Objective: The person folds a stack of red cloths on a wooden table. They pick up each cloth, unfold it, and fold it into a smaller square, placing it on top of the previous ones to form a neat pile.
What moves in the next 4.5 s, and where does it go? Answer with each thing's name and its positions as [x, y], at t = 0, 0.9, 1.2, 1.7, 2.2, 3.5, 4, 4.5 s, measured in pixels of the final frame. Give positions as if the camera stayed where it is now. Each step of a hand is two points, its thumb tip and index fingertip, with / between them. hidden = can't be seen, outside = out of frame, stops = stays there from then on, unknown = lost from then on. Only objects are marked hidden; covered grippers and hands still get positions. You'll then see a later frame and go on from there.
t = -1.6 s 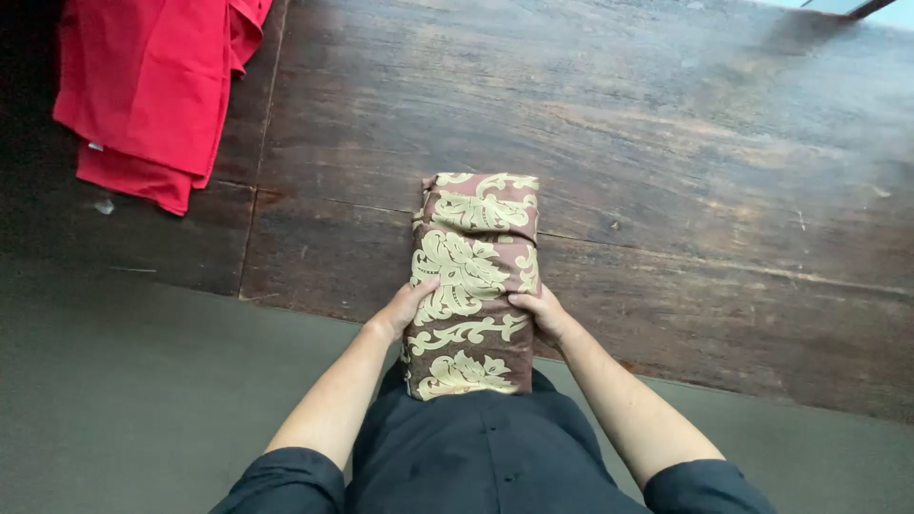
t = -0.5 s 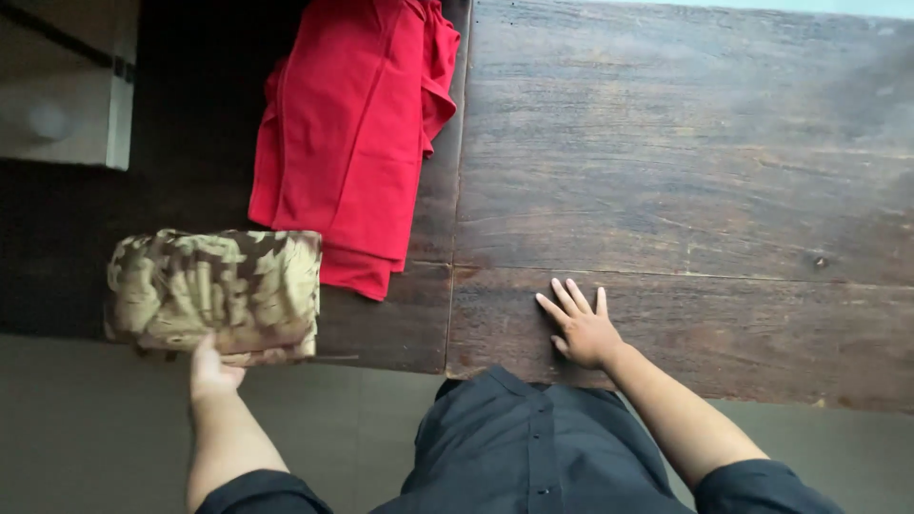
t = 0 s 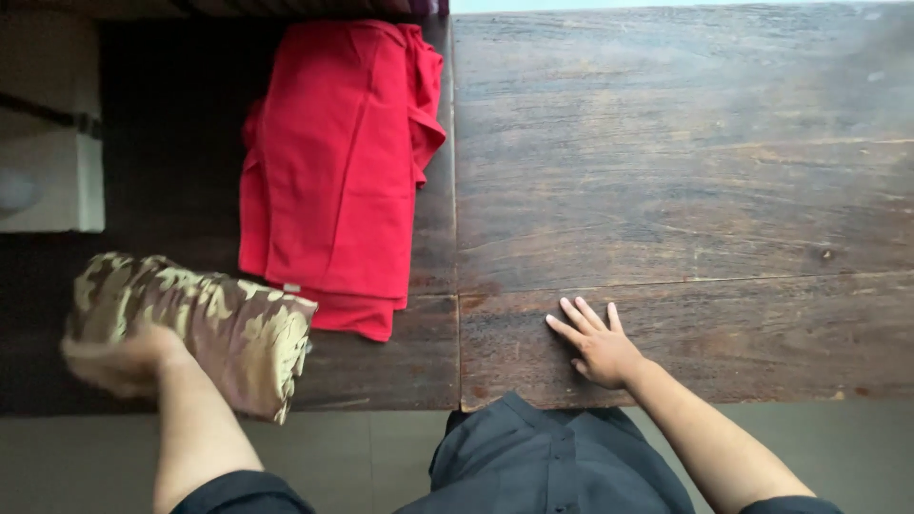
folded brown and gold patterned cloth: [193, 331] [221, 323] stops
pile of red cloths: [340, 171] [568, 234] [678, 245] outside [890, 200] [837, 205] [902, 215] outside
left hand: [138, 314]/[65, 341] [538, 199]/[491, 172] [630, 262]/[586, 248] [782, 279]/[752, 248] [768, 313]/[744, 290] [799, 324]/[767, 288] [788, 330]/[763, 292] [785, 325]/[761, 286]
right hand: [577, 361]/[549, 320] [597, 307]/[613, 290] [736, 304]/[759, 286] [850, 290]/[900, 233] [865, 251]/[856, 225] outside outside outside

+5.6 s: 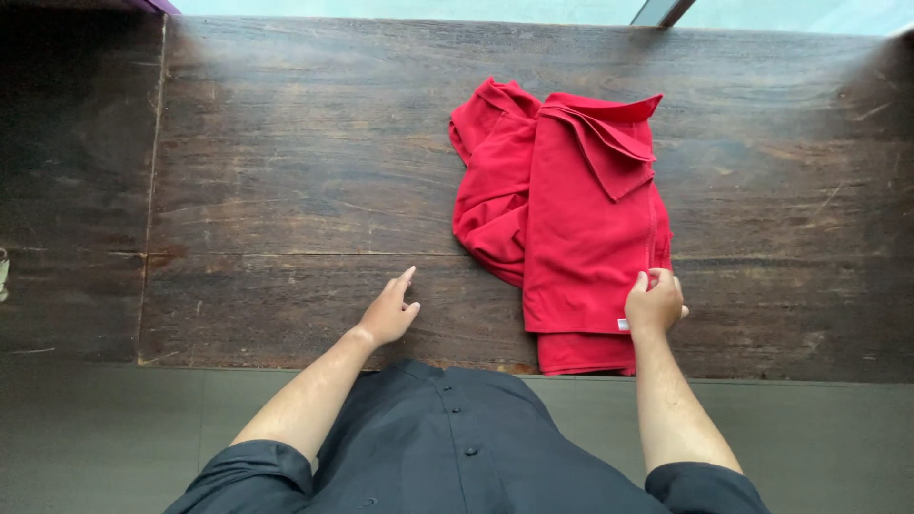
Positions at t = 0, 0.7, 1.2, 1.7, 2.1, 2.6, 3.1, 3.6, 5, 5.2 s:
pile of red cloths: [571, 221] [562, 225] [545, 225] [534, 231] [536, 226] [535, 232] [532, 231] [532, 231] [520, 234] [518, 231]
left hand: [417, 305]/[412, 269] [425, 266]/[433, 258] [410, 239]/[419, 240] [385, 266]/[388, 279] [417, 257]/[432, 257] [395, 258]/[386, 250] [437, 286]/[428, 261] [427, 279]/[426, 246] [409, 260]/[397, 251] [378, 272]/[379, 267]
right hand: [642, 277]/[650, 275] [459, 297]/[461, 290] [529, 271]/[530, 265] [623, 281]/[628, 286] [446, 311]/[445, 308] [542, 294]/[554, 289] [613, 290]/[647, 290] [608, 285]/[622, 281] [511, 287]/[508, 282] [633, 291]/[660, 283]

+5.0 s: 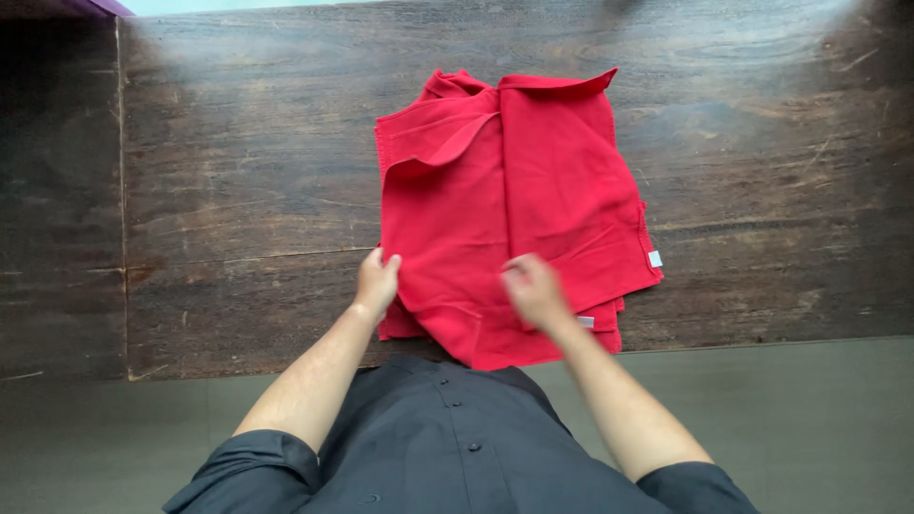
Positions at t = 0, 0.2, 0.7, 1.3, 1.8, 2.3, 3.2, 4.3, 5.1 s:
left hand: [402, 254]/[389, 246] [371, 269]/[372, 263] [419, 256]/[424, 247] [366, 254]/[368, 250] [429, 264]/[426, 253] [403, 276]/[382, 257] [395, 236]/[403, 233] [414, 233]/[408, 216] [365, 274]/[373, 286]
right hand: [506, 274]/[503, 269] [629, 267]/[657, 257] [545, 261]/[548, 262] [508, 294]/[509, 284] [442, 287]/[442, 266] [649, 275]/[674, 280] [498, 277]/[500, 260] [437, 321]/[433, 318] [602, 313]/[607, 313]

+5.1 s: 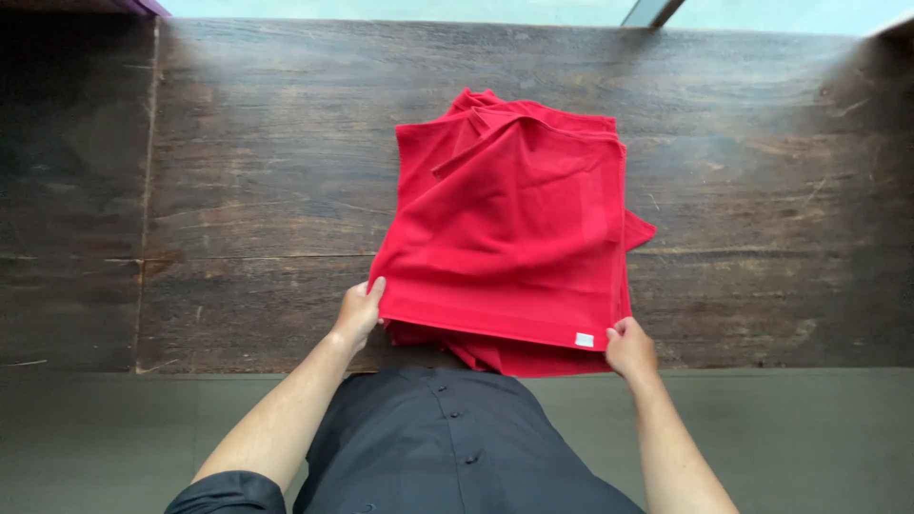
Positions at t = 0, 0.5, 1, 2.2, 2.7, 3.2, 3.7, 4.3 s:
red cloth napkin: [511, 236] [478, 240] [235, 279] [231, 58] [285, 107] [287, 125] [265, 133] [265, 133]
red cloth napkin: hidden hidden [546, 236] [546, 236] [546, 236] [546, 236] [546, 236] [527, 233]
left hand: [383, 280]/[389, 292] [312, 249]/[334, 257] outside [71, 93]/[82, 97] [182, 195]/[185, 199] [180, 221]/[181, 217] [164, 229]/[140, 216] [400, 293]/[389, 287]
right hand: [609, 330]/[614, 330] [648, 312]/[646, 313] [542, 295]/[541, 293] [409, 98]/[409, 92] [416, 186]/[417, 182] [418, 218]/[418, 212] [422, 234]/[423, 219] [579, 299]/[599, 289]

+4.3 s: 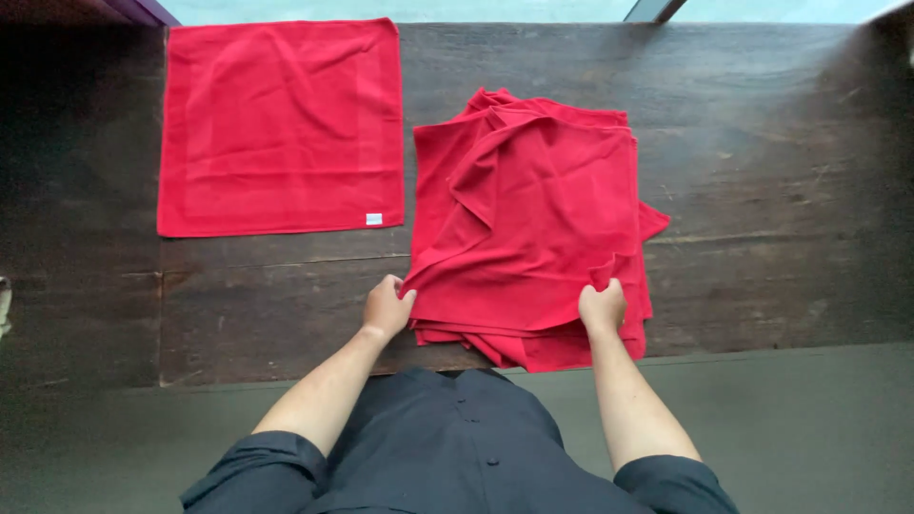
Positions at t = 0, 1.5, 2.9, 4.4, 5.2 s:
red cloth napkin: [536, 228] [425, 145] [224, 23] [277, 114] [293, 128]
left hand: [414, 292]/[403, 287] outside/[22, 150] [12, 70]/[27, 78] [134, 198]/[141, 200] [179, 229]/[180, 233]
right hand: [591, 291]/[609, 280] [831, 89]/[788, 99] [423, 59]/[412, 66] [433, 192]/[428, 198] [421, 223]/[429, 222]

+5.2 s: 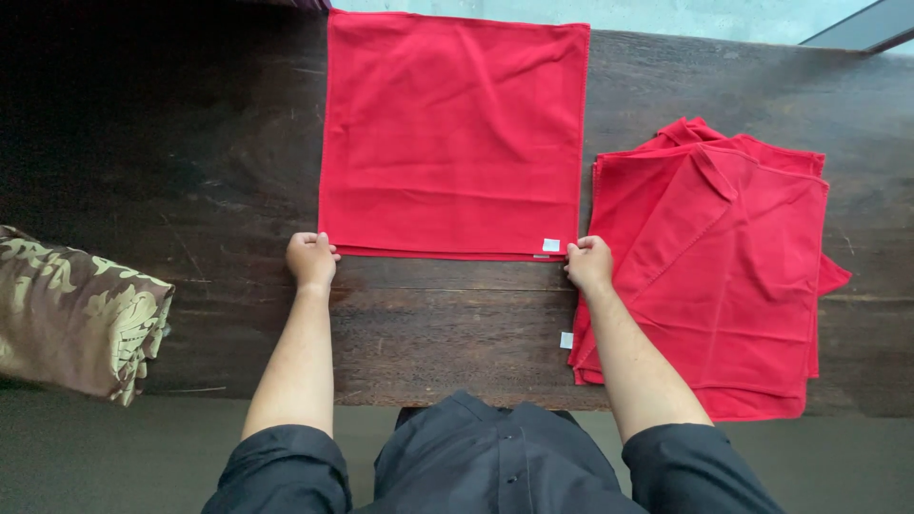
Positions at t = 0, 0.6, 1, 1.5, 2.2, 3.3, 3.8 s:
red cloth napkin: [721, 271] [721, 271] [719, 273] [744, 291] [675, 322] [573, 278] [613, 356]
left hand: [322, 233]/[319, 236] [385, 270]/[375, 262] [591, 338]/[573, 302] [654, 389]/[644, 383] [514, 370]/[555, 360] [683, 440]/[679, 367] [689, 355]/[682, 323]
right hand: [569, 246]/[575, 245] [641, 293]/[657, 290] [603, 286]/[602, 285] [675, 226]/[683, 229] outside [661, 358]/[689, 372] [655, 365]/[655, 364]

